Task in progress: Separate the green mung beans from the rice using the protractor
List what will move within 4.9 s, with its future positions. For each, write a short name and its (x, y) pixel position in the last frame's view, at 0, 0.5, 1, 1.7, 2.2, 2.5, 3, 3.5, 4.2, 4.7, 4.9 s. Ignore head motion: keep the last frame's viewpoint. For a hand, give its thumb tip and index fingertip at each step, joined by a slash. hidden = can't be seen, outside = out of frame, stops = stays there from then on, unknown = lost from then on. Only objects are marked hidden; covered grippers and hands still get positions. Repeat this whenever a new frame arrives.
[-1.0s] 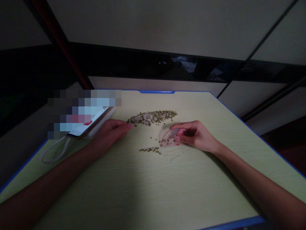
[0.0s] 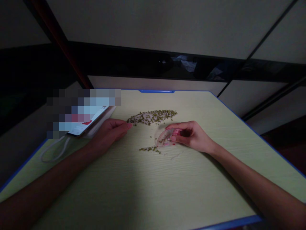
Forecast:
clear pink plastic protractor: (166, 138) (170, 143) (168, 143) (168, 150) (166, 145) (169, 142) (167, 144) (169, 140) (168, 137) (165, 136) (163, 136)
right hand: (171, 141)/(164, 133) (174, 142)/(167, 136) (172, 143)/(165, 136) (172, 149)/(163, 142) (172, 146)/(164, 140) (174, 142)/(166, 136) (171, 145)/(163, 138) (173, 141)/(166, 135) (172, 140)/(165, 132) (170, 139)/(164, 131) (168, 138)/(162, 129)

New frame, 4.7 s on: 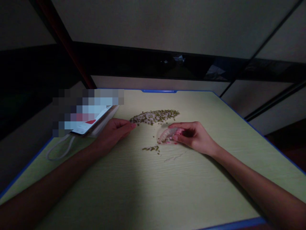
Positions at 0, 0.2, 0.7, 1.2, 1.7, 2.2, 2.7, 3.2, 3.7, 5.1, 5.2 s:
clear pink plastic protractor: (168, 136) (166, 136) (161, 137) (167, 140) (172, 140) (174, 143) (172, 141) (168, 141) (172, 146) stops
right hand: (173, 139)/(167, 131) (171, 138)/(165, 129) (166, 138)/(160, 131) (172, 141)/(165, 134) (176, 141)/(169, 134) (179, 144)/(171, 138) (176, 141)/(169, 134) (173, 141)/(166, 135) (176, 144)/(168, 138) stops

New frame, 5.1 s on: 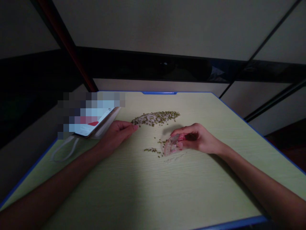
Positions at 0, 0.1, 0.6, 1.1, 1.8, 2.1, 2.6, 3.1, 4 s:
clear pink plastic protractor: (173, 146) (172, 146) (173, 141) (169, 142) (172, 148) (171, 146) (171, 148) (169, 144) (170, 140)

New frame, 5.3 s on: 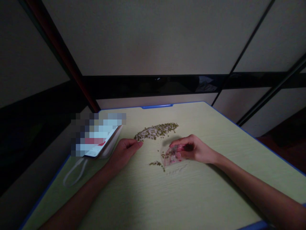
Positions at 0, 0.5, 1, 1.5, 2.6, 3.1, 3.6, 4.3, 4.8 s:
clear pink plastic protractor: (172, 157) (170, 156) (173, 160) (173, 164) (170, 153) (167, 151) (170, 155) (173, 160) (172, 156)
right hand: (176, 157)/(169, 150) (175, 156)/(167, 150) (176, 160)/(169, 154) (176, 163)/(169, 157) (173, 155)/(166, 148) (170, 153)/(164, 146) (174, 156)/(167, 150) (176, 160)/(170, 154) (176, 156)/(169, 150)

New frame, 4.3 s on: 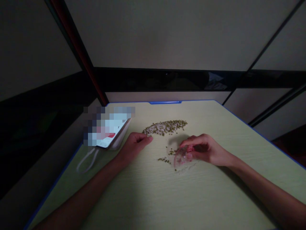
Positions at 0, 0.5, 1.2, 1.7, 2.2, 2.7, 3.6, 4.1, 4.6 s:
clear pink plastic protractor: (182, 157) (181, 153) (178, 150) (178, 154) (177, 156) (177, 152) (174, 154) (173, 162) (177, 151)
right hand: (186, 157)/(179, 151) (186, 154)/(178, 147) (183, 151)/(176, 145) (181, 153)/(174, 147) (181, 154)/(174, 149) (183, 151)/(175, 145) (178, 154)/(172, 148) (177, 159)/(170, 154) (183, 150)/(175, 144)

